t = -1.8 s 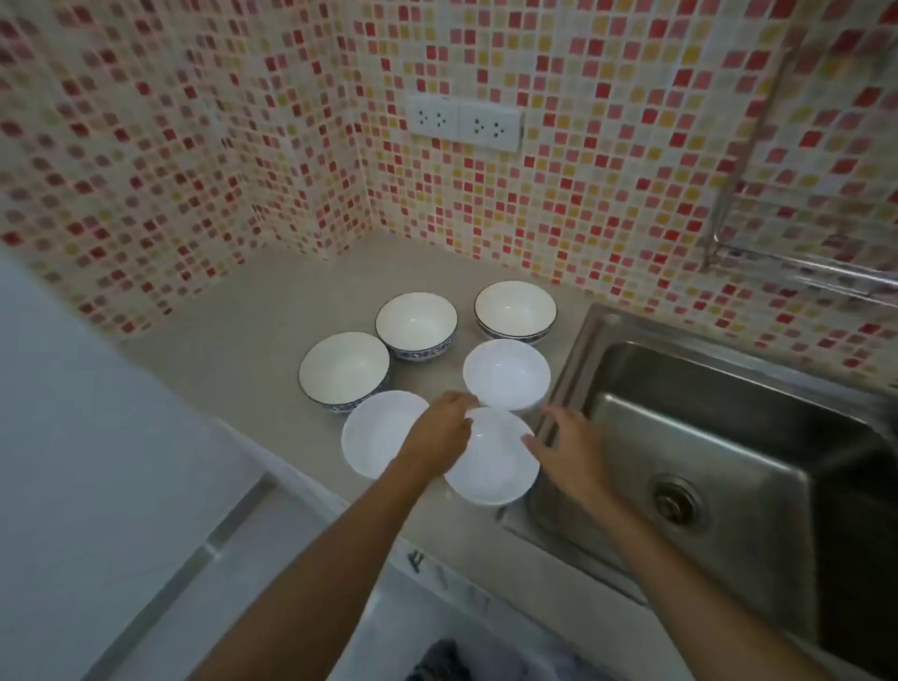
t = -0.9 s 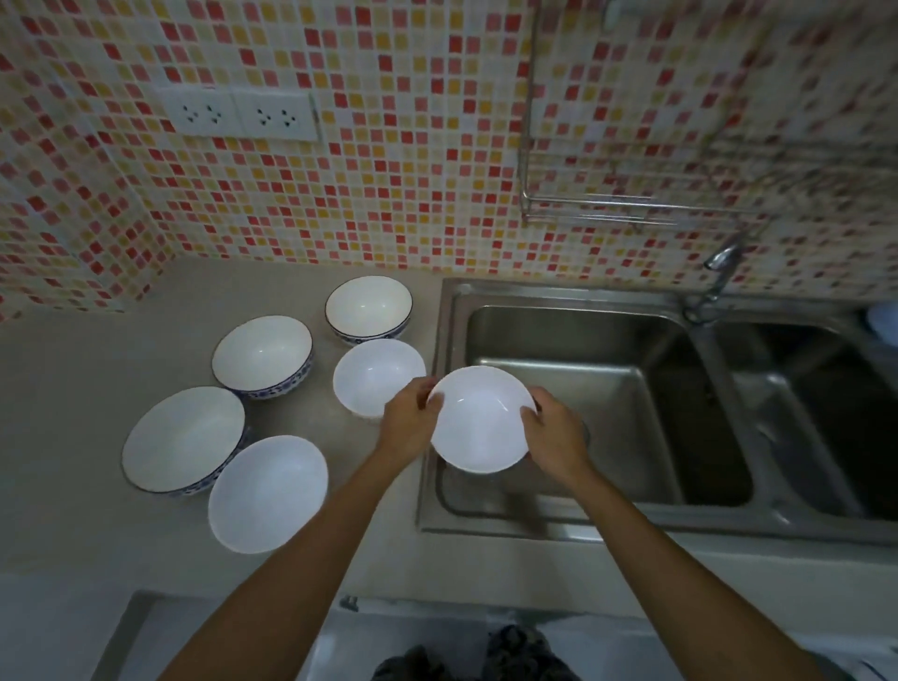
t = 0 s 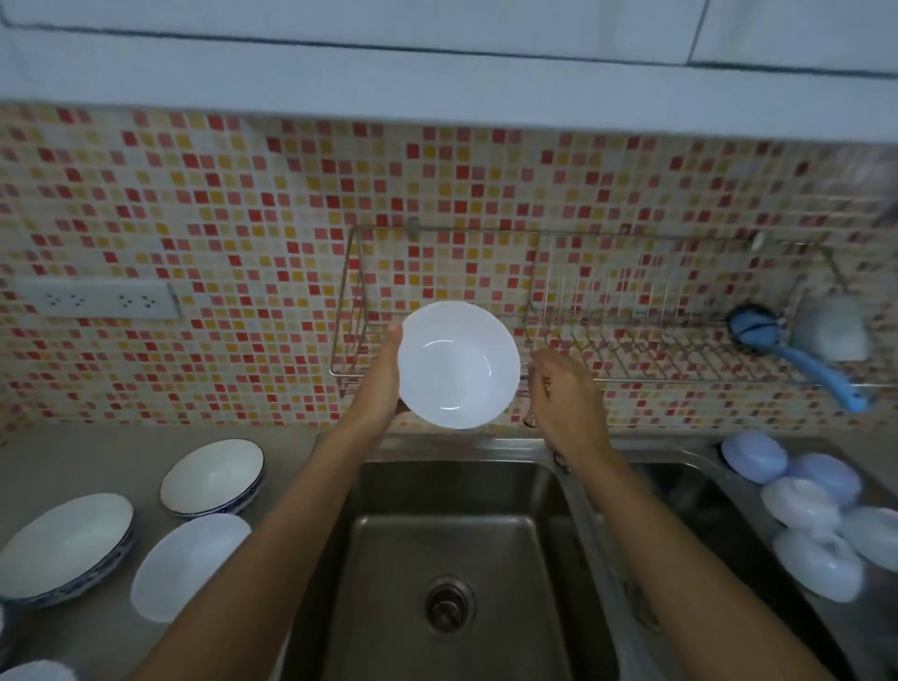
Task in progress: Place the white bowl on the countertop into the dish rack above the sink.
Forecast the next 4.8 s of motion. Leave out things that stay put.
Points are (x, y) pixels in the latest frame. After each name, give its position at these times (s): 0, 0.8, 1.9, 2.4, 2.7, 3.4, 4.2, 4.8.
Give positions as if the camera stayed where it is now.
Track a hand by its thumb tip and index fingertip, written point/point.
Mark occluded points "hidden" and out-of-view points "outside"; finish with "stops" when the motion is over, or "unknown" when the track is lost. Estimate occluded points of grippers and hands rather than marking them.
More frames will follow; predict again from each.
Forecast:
white bowl with bear print: (457, 364) (497, 337) stops
white bowl with bear print: (188, 566) (188, 566) (188, 566) (188, 566) (188, 566) (188, 566) (247, 494) (341, 337)
left hand: (410, 323)/(431, 325) (513, 363)/(511, 307) (497, 344)/(498, 318) (498, 343)/(495, 319) (462, 384)/(460, 349) (169, 571)/(145, 554) (193, 483)/(203, 468) (278, 312)/(297, 303)
right hand: (530, 366)/(526, 358) (533, 363)/(544, 342) (534, 364)/(544, 342) (530, 376)/(539, 355) (526, 411)/(521, 374) (232, 544)/(273, 514) (288, 490)/(294, 487) (459, 369)/(463, 345)

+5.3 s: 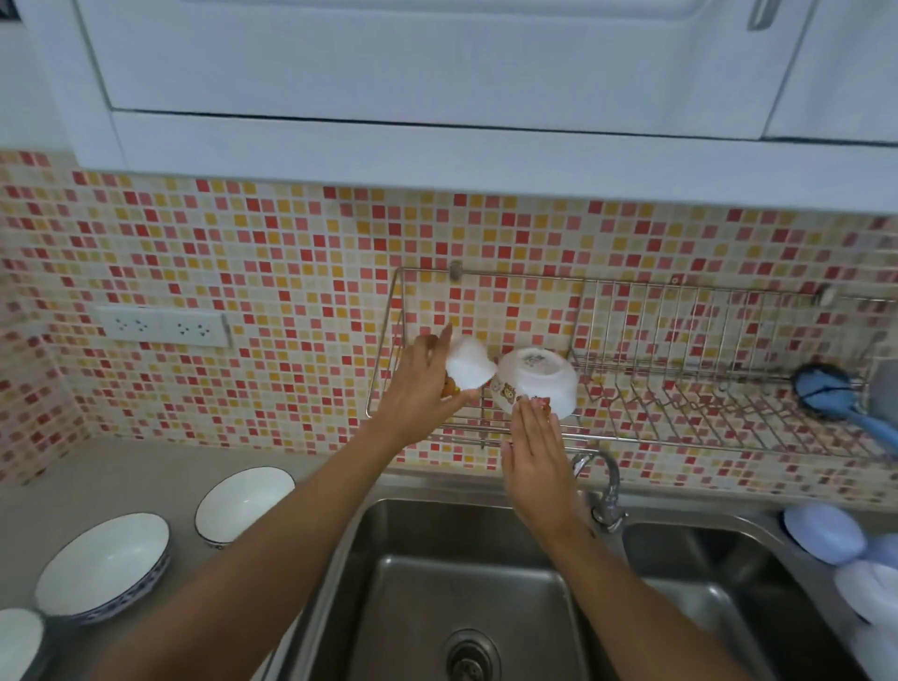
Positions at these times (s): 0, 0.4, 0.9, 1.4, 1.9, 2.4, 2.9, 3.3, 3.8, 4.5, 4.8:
white bowl with bear print: (463, 365) (444, 377) (446, 384) (433, 382) stops
white bowl with cartoon print: outside outside outside outside outside outside outside outside (386, 596) (513, 365) (545, 327)
left hand: (477, 388)/(447, 325) (463, 415)/(450, 351) (457, 416)/(454, 363) (453, 411)/(447, 391) (465, 415)/(459, 383) (115, 644)/(94, 612) outside outside (329, 558)/(362, 563) (479, 334)/(474, 328) (556, 353)/(523, 298)
right hand: (509, 437)/(520, 412) (506, 441)/(518, 403) (505, 442)/(517, 407) (510, 431)/(516, 410) (523, 420)/(527, 409) (255, 634)/(267, 608) outside outside (430, 608)/(429, 603) (578, 432)/(580, 422) (577, 428)/(581, 418)

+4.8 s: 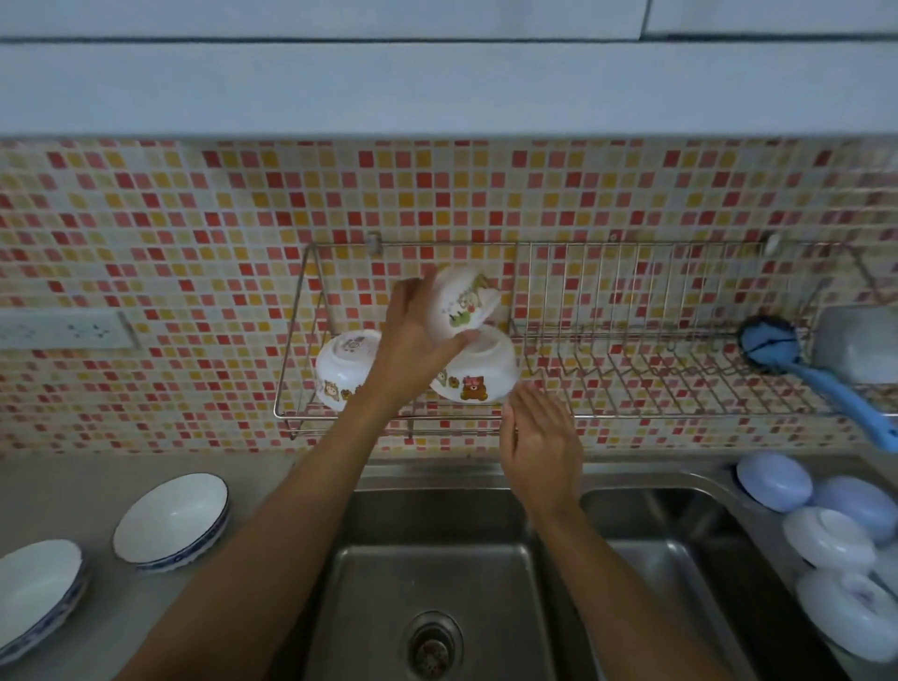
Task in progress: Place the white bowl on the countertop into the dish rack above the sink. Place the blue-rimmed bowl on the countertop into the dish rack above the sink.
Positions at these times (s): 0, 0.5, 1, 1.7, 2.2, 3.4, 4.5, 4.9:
white bowl with cartoon print: (460, 302) (476, 352) (478, 357) stops
blue-rimmed floral bowl: outside outside outside outside outside outside (219, 548) (282, 459)
left hand: (476, 330)/(439, 270) (485, 393)/(481, 324) (486, 390)/(479, 334) (453, 369)/(457, 338) (460, 401)/(449, 361) outside (76, 573)/(125, 554) (154, 476)/(206, 453)
right hand: (509, 409)/(516, 398) (511, 408)/(516, 397) (513, 408)/(517, 399) (509, 410)/(517, 399) (518, 417)/(533, 394) outside (228, 593)/(221, 581) (355, 443)/(350, 474)

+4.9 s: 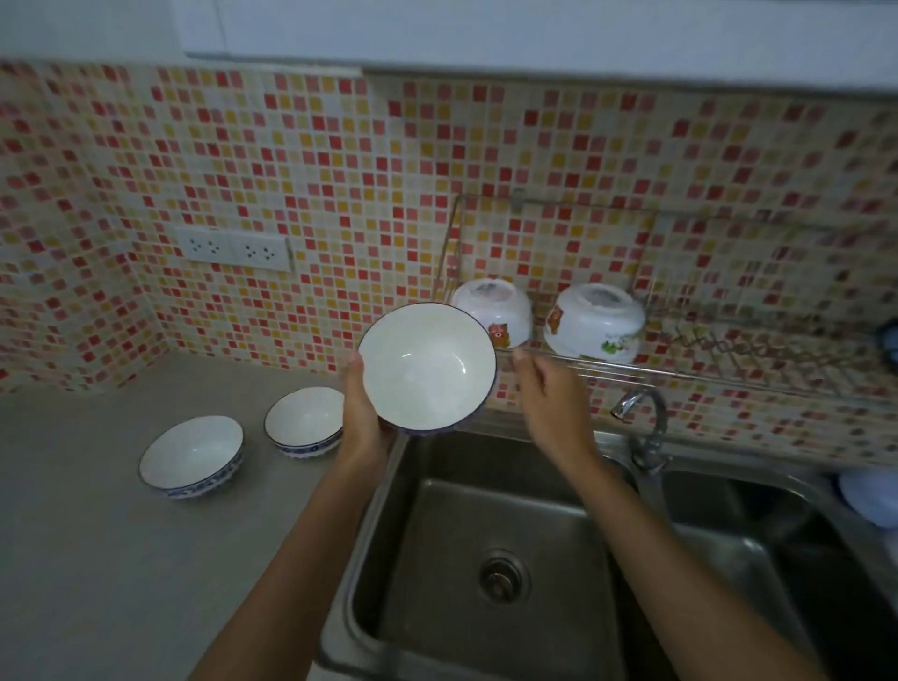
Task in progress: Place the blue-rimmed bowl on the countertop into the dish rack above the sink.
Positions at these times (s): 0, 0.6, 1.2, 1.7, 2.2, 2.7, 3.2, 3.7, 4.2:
blue-rimmed floral bowl: (427, 366) (530, 254) (543, 241) (523, 270) (519, 293) (514, 298) (512, 300) (498, 293) (498, 293)
left hand: (360, 349)/(389, 342) (493, 220)/(471, 222) (549, 282)/(534, 217) (530, 316)/(531, 261) (524, 330)/(526, 273) (520, 336)/(526, 282) (520, 308)/(515, 277) (513, 316)/(509, 289) (485, 376)/(487, 325)
right hand: (518, 352)/(506, 378) (584, 333)/(602, 312) (580, 351)/(592, 324) (585, 352)/(586, 341) (583, 350)/(585, 349) (583, 351)/(588, 341) (584, 353)/(589, 342) (586, 363)/(598, 340) (583, 380)/(614, 346)

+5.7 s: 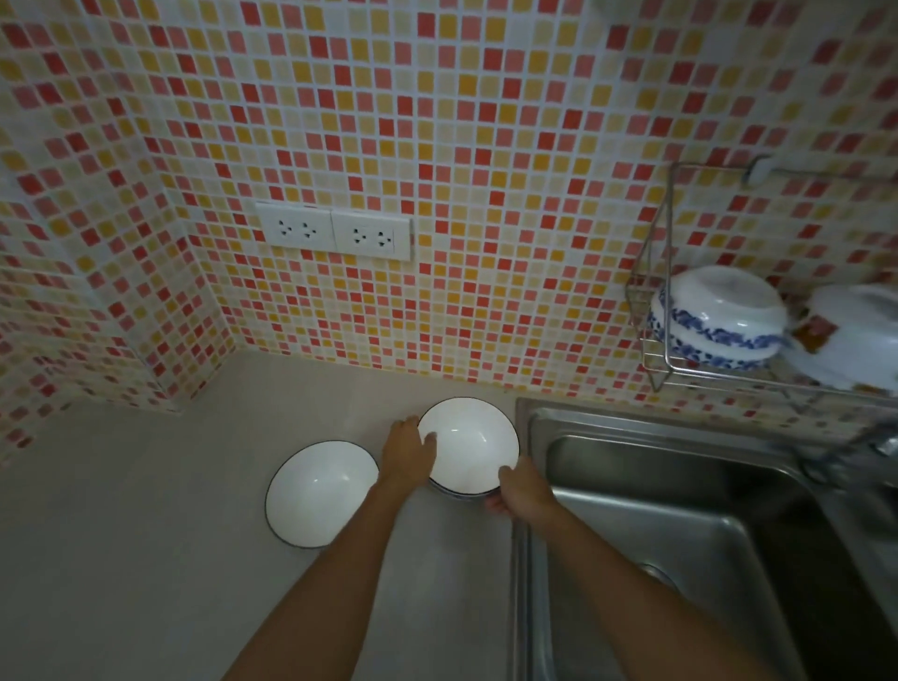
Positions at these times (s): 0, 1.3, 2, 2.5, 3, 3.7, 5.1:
blue-rimmed banded bowl: (467, 447) outside outside (872, 327) (846, 341) (820, 334) (820, 334)
left hand: (432, 432)/(419, 423) outside outside outside outside outside (634, 464)/(614, 412)
right hand: (508, 476)/(505, 463) outside outside outside outside outside (700, 517)/(692, 471)

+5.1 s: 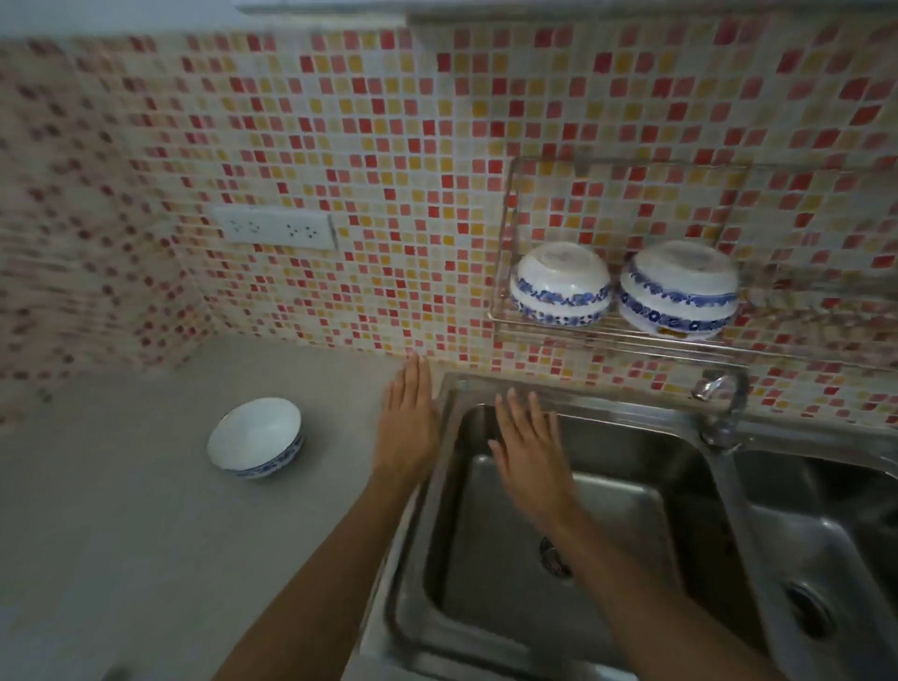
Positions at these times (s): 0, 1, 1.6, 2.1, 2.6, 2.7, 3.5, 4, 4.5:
blue-rimmed floral bowl: (255, 437) (237, 457) (289, 425) (415, 416) (482, 360) (499, 342) (563, 221) (539, 266) (540, 277)
left hand: (432, 398)/(419, 358) (199, 483)/(197, 479) (236, 416)/(239, 431) (348, 392)/(366, 390) (421, 338)/(446, 329) (440, 313)/(456, 311) (594, 256)/(566, 199) (563, 303)/(548, 246) (564, 321)/(562, 260)
right hand: (493, 442)/(503, 410) (252, 472)/(267, 468) (314, 448)/(320, 435) (445, 447)/(450, 432) (613, 351)/(622, 323) (617, 359)/(629, 331) stops

